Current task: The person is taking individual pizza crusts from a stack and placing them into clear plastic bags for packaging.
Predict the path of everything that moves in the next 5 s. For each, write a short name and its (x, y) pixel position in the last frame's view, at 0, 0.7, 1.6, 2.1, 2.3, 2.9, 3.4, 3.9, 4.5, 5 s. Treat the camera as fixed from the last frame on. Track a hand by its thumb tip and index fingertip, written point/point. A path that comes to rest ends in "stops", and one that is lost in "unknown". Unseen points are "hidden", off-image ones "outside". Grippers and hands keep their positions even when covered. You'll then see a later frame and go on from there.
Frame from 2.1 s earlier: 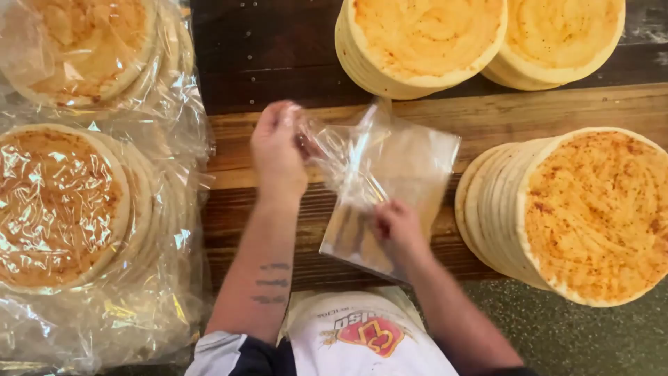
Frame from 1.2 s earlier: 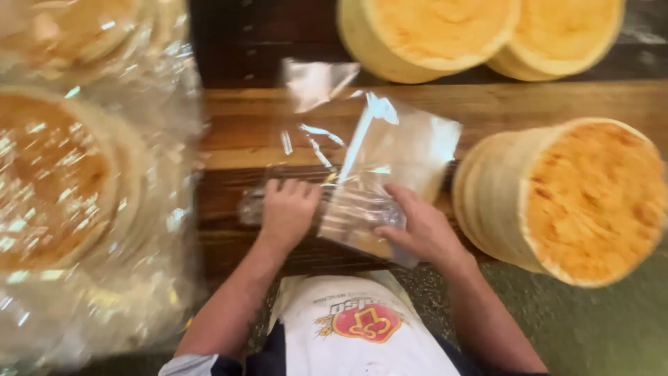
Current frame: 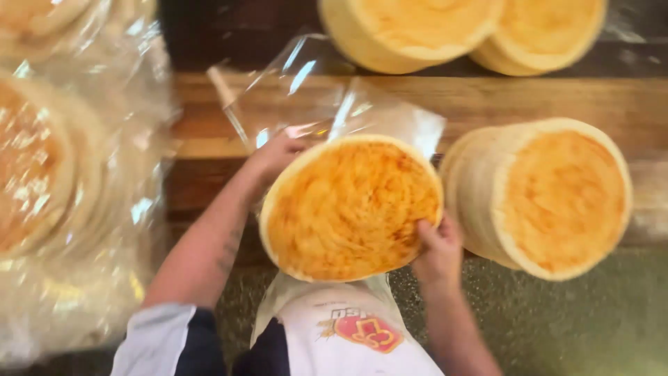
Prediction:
sauced pizza crust: (353, 209) (323, 216) (260, 52) (235, 17) stops
clear plastic bag: (292, 104) (289, 120) (255, 11) (241, 50) stops
clear plastic bag: hidden hidden hidden hidden (376, 164) (375, 168) (381, 164) (376, 151) (393, 56) (330, 128)
left hand: (316, 156)/(322, 156) (242, 205)/(234, 204) outside (185, 131)/(182, 135) (368, 221)/(361, 199) (378, 201)/(373, 203) (385, 200)/(382, 196) (310, 146)/(305, 133) (399, 103)/(421, 115) (217, 104)/(213, 106)
right hand: (419, 218)/(424, 203) (382, 180)/(388, 179) outside (348, 155)/(352, 134) (399, 187)/(403, 172) (394, 196)/(395, 190) (395, 182)/(397, 203) (371, 204)/(385, 190) (412, 119)/(495, 46) (410, 141)/(431, 166)

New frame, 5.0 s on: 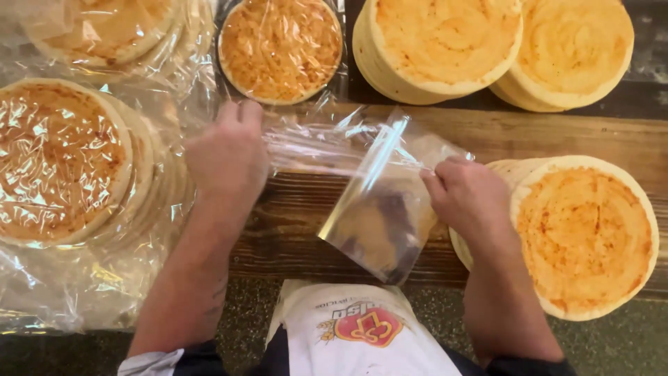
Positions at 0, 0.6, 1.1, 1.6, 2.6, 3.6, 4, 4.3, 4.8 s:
sauced pizza crust: (579, 238) (579, 238) (579, 238) (565, 239) (370, 263) (490, 367) (372, 278) (340, 241) (342, 235)
clear plastic bag: (350, 151) (335, 139) (335, 161) (367, 170) (389, 171) (384, 201) (385, 176) (386, 173) (353, 189)
left hand: (253, 125)/(250, 127) (226, 135)/(224, 115) (292, 193)/(299, 183) (333, 204)/(349, 199) (359, 178)/(357, 183) (348, 192)/(347, 184) (346, 183)/(351, 179) (325, 197)/(331, 191) (277, 230)/(270, 223)
right hand: (423, 169)/(442, 194) (426, 143)/(429, 137) (382, 195)/(398, 193) (600, 232)/(648, 229) (434, 274)/(438, 269) outside (438, 302)/(428, 276) (397, 276)/(423, 265) (408, 244)/(411, 242)

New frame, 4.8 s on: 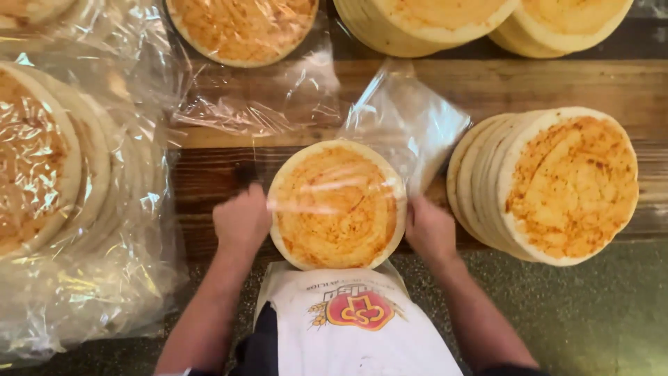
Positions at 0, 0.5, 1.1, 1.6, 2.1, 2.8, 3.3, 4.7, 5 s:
sauced pizza crust: (337, 206) (306, 150) outside outside stops
clear plastic bag: (344, 157) (320, 176) outside (244, 20) stops
clear plastic bag: hidden hidden hidden (393, 149) (384, 154) (399, 160) (381, 153) (48, 34) (73, 48)
folded bundle of clear plastic bags: (402, 131) (402, 131) (402, 131) (402, 131) (402, 131) (402, 131) (402, 131) (317, 134) (291, 132)
left hand: (267, 208)/(258, 201) (116, 173)/(132, 223) (96, 40)/(124, 14) (402, 221)/(396, 180) (392, 192)/(385, 191) (386, 172)/(386, 179) (323, 127)/(321, 127) outside outside
right hand: (406, 208)/(409, 206) (591, 166)/(592, 179) (381, 24)/(380, 15) (416, 191)/(423, 176) (427, 218)/(431, 208) (399, 187)/(405, 202) (424, 179)/(413, 195) (334, 136)/(335, 133) (305, 157)/(297, 140)

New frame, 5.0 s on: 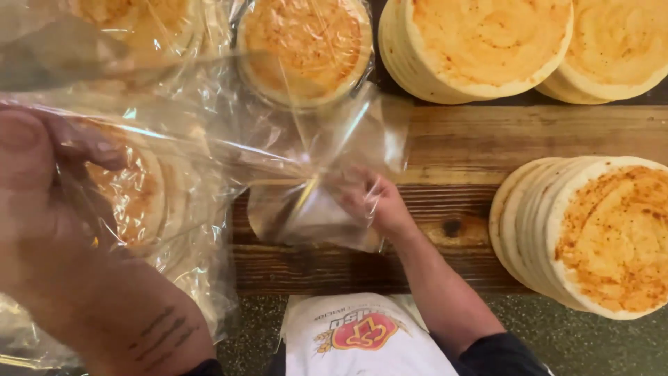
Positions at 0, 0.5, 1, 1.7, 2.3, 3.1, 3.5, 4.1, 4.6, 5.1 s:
sauced pizza crust: (616, 238) (616, 238) (616, 238) (616, 238) (616, 238) (609, 240) (651, 277) (381, 256) (379, 241) (413, 257)
clear plastic bag: (198, 131) (276, 168) (386, 213) (396, 209) (457, 185) (419, 159) (424, 160) (383, 151) (376, 197) (422, 254)
folded bundle of clear plastic bags: (339, 178) (394, 180) (391, 187) stops
left hand: (19, 109)/(57, 134) (246, 57)/(215, 88) (425, 210)/(419, 209) (338, 209)/(349, 202) (298, 177)/(310, 180) (395, 189)/(391, 184) (388, 175)/(385, 184) (354, 210)/(354, 198) (313, 270)/(308, 270) (226, 177)/(236, 221)
right hand: (353, 201)/(346, 185) (398, 226)/(401, 191) (457, 214)/(455, 214) (445, 232)/(454, 240) (590, 207)/(582, 207) (639, 241)/outside outside (424, 218)/(451, 193) (448, 258)/(451, 261) (628, 115)/(635, 121)

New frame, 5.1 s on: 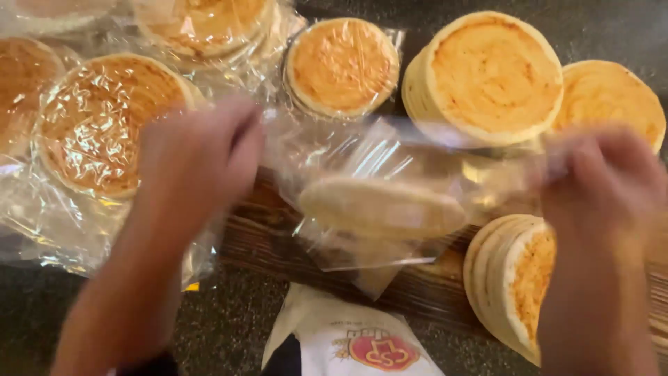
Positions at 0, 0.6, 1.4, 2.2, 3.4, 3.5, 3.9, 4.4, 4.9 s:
sauced pizza crust: (382, 207) (336, 41) (351, 67) stops
sauced pizza crust: (538, 287) (538, 287) (538, 287) (538, 287) (538, 287) (538, 287) (538, 287) (571, 292) (409, 299)
clear plastic bag: (386, 183) (323, 61) (349, 91) stops
clear plastic bag: hidden hidden (385, 206) (414, 227) (413, 178) (427, 169) (402, 191) (401, 188) (400, 182)
left hand: (256, 112)/(252, 147) (255, 110)/(265, 104) (403, 227)/(402, 225) (415, 246)/(410, 239) (343, 132)/(343, 123) (339, 115)/(341, 103) (375, 215)/(380, 217) (389, 216)/(391, 210) (389, 207)/(394, 208)
right hand: (570, 142)/(576, 149) (418, 127)/(418, 125) (436, 249)/(440, 242) (442, 248)/(440, 252) (516, 199)/(524, 209) (547, 199)/(553, 210) (445, 257)/(460, 256) (617, 293)/(636, 289) (468, 317)/(482, 301)

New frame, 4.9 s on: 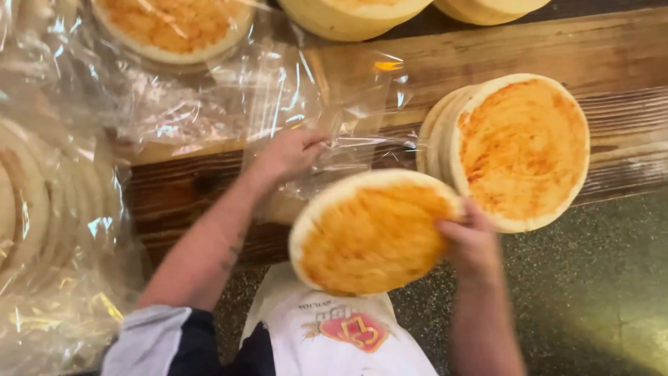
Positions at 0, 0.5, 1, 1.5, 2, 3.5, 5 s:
sauced pizza crust: (378, 233) (339, 212) (333, 186) (286, 116) outside outside outside
clear plastic bag: (324, 110) (326, 115) (331, 174) (276, 56) outside (190, 38) (190, 38)
clear plastic bag: hidden hidden hidden hidden hidden (336, 150) (345, 164)
left hand: (320, 147)/(328, 143) (279, 157)/(281, 154) (257, 260)/(259, 265) outside (77, 103)/(87, 91) (354, 168)/(348, 168) (356, 171)/(356, 170)
right hand: (439, 224)/(447, 202) (396, 169)/(400, 168) (413, 257)/(411, 254) outside (319, 48)/(311, 38) (362, 174)/(374, 182) (383, 170)/(390, 154)

